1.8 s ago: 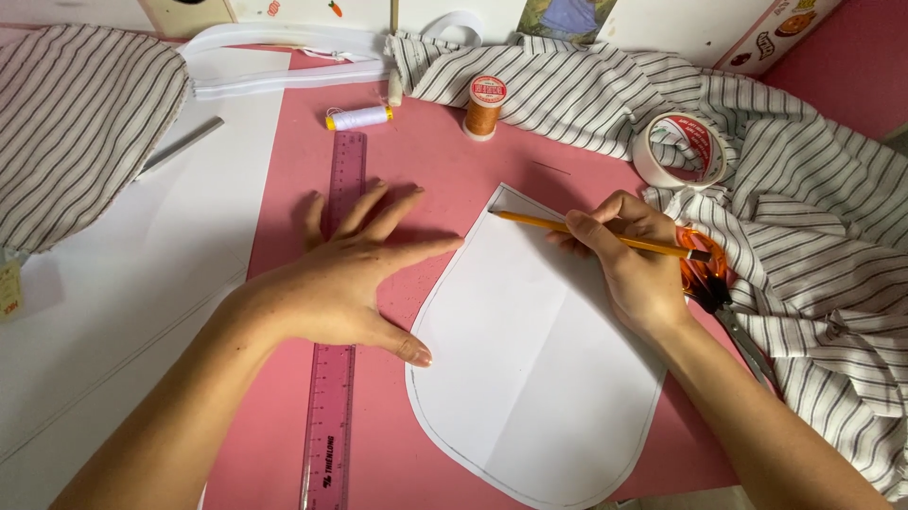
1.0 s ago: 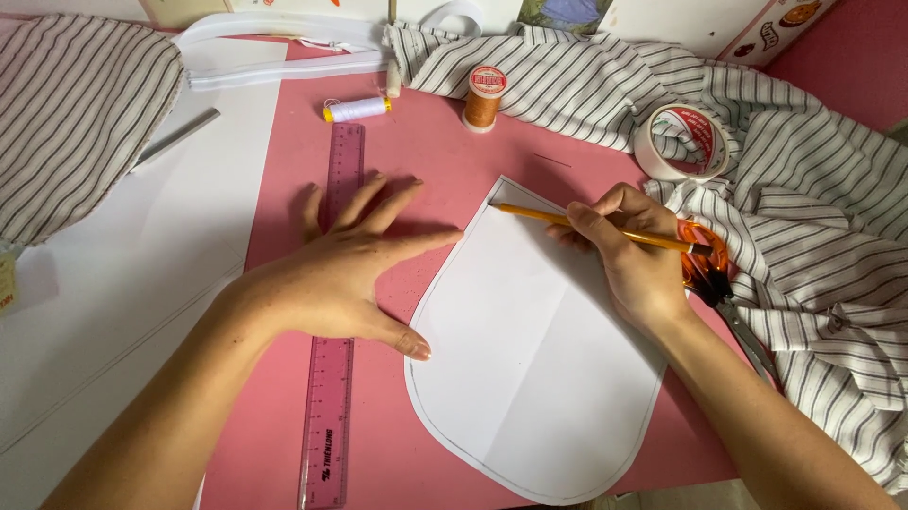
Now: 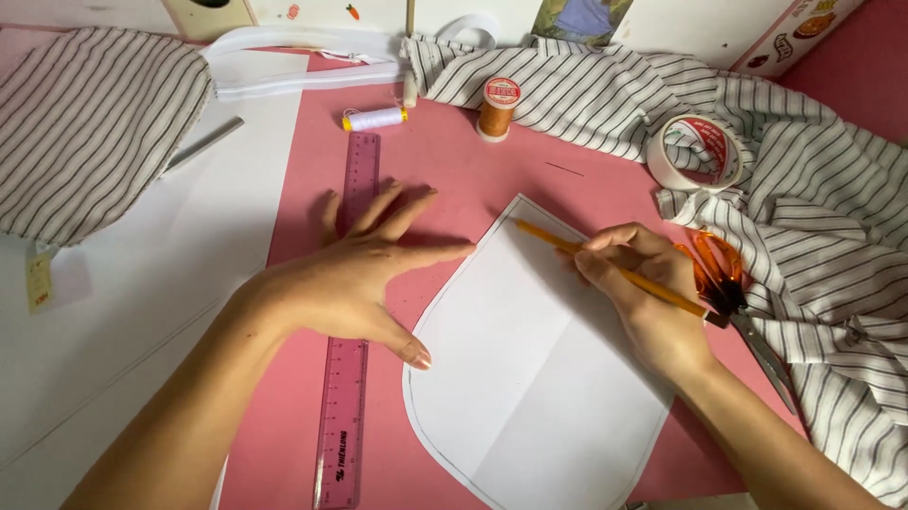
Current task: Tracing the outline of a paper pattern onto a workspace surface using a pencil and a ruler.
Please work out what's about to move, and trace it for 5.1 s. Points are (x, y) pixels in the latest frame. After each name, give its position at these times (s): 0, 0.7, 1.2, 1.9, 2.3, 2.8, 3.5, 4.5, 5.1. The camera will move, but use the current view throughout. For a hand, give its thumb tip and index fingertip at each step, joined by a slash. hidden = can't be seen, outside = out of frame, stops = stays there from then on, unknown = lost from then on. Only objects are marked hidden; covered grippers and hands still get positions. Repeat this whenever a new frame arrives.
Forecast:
yellow pencil: (619, 272) (601, 282) (596, 290) (590, 299) (591, 295) (618, 295) (584, 309) (600, 314) (567, 337)
right hand: (583, 258)/(589, 256) (567, 270)/(573, 270) (561, 279)/(566, 280) (555, 287)/(559, 288) (558, 285)/(562, 284) (581, 281)/(582, 287) (548, 295)/(553, 297) (562, 298)/(563, 301) (530, 325)/(536, 326)

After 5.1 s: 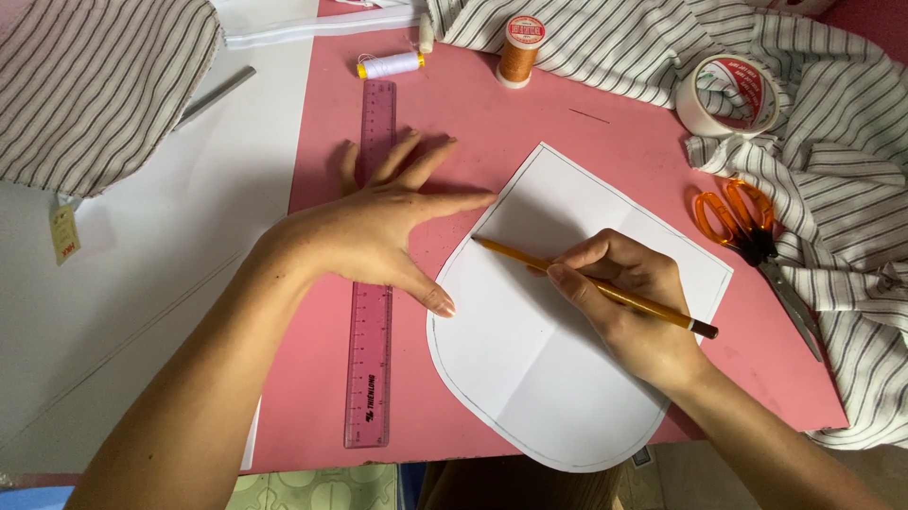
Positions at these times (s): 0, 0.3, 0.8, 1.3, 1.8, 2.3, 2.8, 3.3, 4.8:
yellow pencil: (594, 283) (593, 286) (588, 294) (583, 300) (580, 306) (578, 307) (581, 303) (578, 309) (723, 359)
left hand: (441, 321)/(493, 201) (442, 322)/(492, 201) (441, 321)/(493, 202) (442, 323)/(490, 204) (442, 323)/(490, 204) (442, 322)/(490, 205) (431, 325)/(489, 204) (426, 314)/(486, 204) (461, 204)/(477, 171)
right hand: (556, 272)/(562, 272) (556, 275)/(558, 274) (550, 281)/(550, 281) (544, 290)/(548, 292) (542, 296)/(542, 296) (542, 299)/(543, 299) (544, 294)/(545, 294) (541, 302)/(543, 300) (630, 364)/(638, 309)

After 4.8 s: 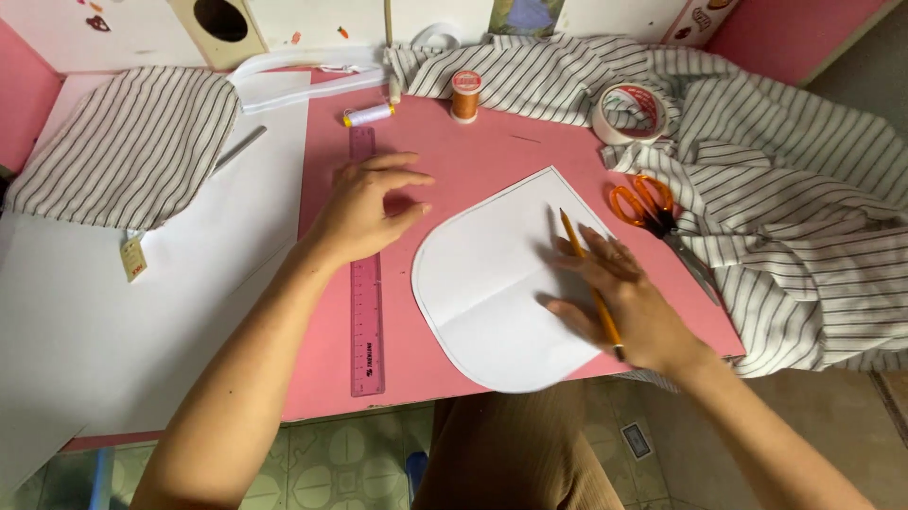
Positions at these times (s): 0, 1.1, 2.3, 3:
yellow pencil: (592, 283) (652, 245) (652, 245) hidden
white U-shaped paper pattern: (511, 285) (526, 261) (481, 335) (454, 283)
transparent pink ruler: (365, 261) (372, 268) (212, 250) (208, 263)
left hand: (423, 209)/(432, 184) (430, 415)/(392, 312) (268, 370)/(249, 313) (443, 315)/(384, 260)
right hand: (546, 303)/(548, 265) (577, 347)/(557, 272) (547, 372)/(523, 311) (592, 232)/(597, 185)

